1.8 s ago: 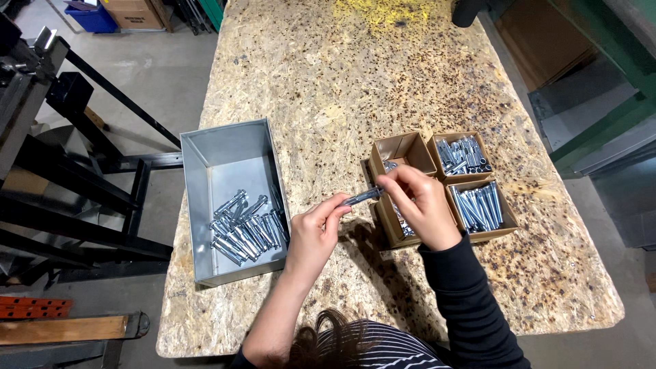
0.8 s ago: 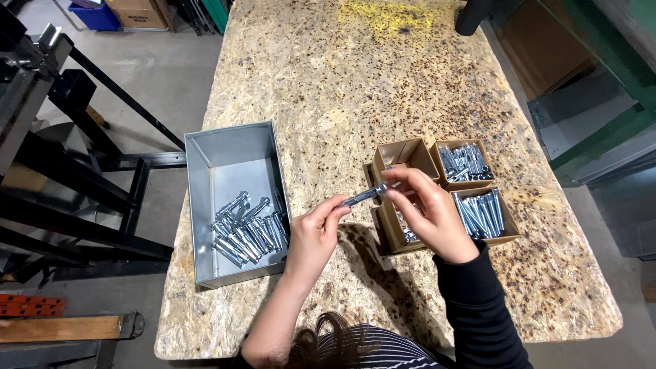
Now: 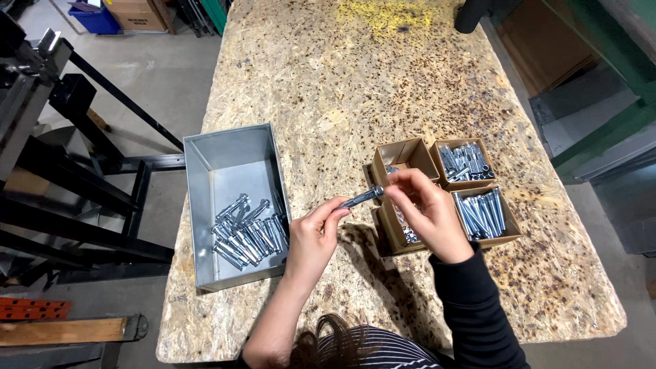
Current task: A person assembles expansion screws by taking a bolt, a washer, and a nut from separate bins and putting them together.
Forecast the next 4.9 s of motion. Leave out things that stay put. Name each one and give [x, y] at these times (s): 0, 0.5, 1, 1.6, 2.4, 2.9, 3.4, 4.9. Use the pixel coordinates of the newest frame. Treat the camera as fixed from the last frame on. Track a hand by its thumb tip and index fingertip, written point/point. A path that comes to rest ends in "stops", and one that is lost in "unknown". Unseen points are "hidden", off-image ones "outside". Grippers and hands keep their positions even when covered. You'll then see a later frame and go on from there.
assembled silver expansion screw: [362, 198] [360, 198] [359, 201] [267, 183] [247, 208] stops
left hand: [346, 214]/[349, 203] [346, 214]/[347, 202] [345, 213]/[346, 203] [263, 206]/[262, 206] [254, 219]/[240, 223] [354, 282]/[295, 290] outside/[428, 362] outside/[535, 366]
right hand: [386, 191]/[384, 188] [384, 195]/[380, 182] [382, 198]/[378, 191] [381, 200]/[378, 187] [377, 219]/[374, 215] [428, 206]/[428, 204] [465, 211]/[470, 209] [485, 182]/[482, 187]

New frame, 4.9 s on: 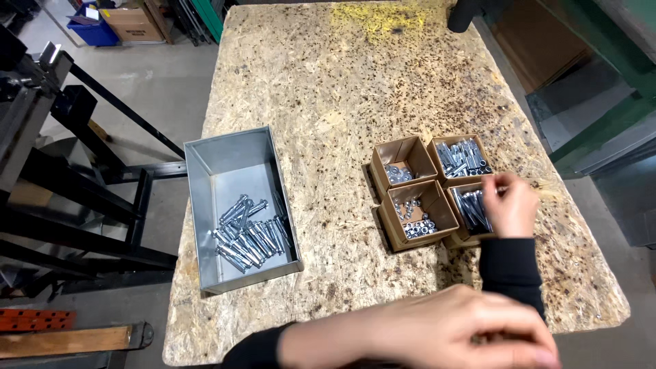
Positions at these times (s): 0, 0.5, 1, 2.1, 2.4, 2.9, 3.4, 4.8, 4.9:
silver threaded bolt: hidden hidden hidden [490, 183] [395, 177] [348, 188] [380, 197] [363, 180] [364, 180]
left hand: [527, 363]/[544, 358] [516, 308]/[516, 303] outside [351, 205]/[352, 194] [370, 204]/[358, 184] [348, 191]/[356, 186] [382, 213]/[372, 192] [355, 200]/[354, 194] [356, 201]/[355, 194]
right hand: [486, 179]/[483, 184] [514, 129]/[504, 143] [520, 156]/[516, 159] [484, 181]/[488, 172] [414, 180]/[417, 171] [355, 214]/[357, 211] [385, 189]/[381, 185] [453, 158]/[460, 160] [450, 147]/[454, 147]

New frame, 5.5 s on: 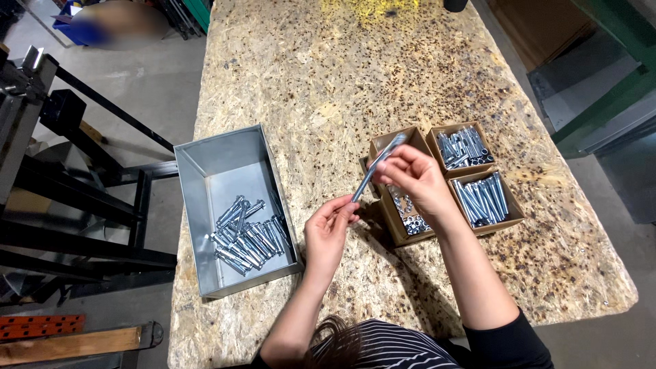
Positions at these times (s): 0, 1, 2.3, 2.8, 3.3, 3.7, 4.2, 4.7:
silver threaded bolt: [364, 183] [351, 183] [358, 190] [356, 184] [358, 184] [356, 183] [359, 185] [376, 194]
silver expansion sleeve: [388, 150] [350, 187] [358, 191] [355, 186] [357, 186] [355, 186] [358, 188] [375, 195]
small flat metal washer: hidden hidden [366, 171] [362, 169] [365, 169] [363, 168] [366, 170] [386, 181]
small silver hex nut: hidden hidden hidden hidden hidden hidden [401, 201] [391, 172]
right hand: [381, 169]/[379, 158] [387, 165]/[386, 160] [366, 179]/[367, 166] [408, 219]/[410, 207] [404, 220]/[408, 213] [402, 224]/[404, 221] [407, 205]/[402, 204] [389, 181]/[389, 167]

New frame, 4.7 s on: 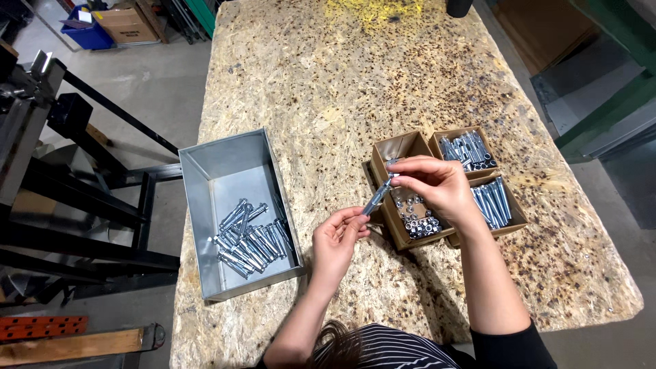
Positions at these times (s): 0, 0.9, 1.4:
small silver hex nut: [393, 176] [381, 182] [387, 181]
right hand: [391, 184]/[391, 170] [372, 175]/[386, 185] [383, 177]/[387, 189]

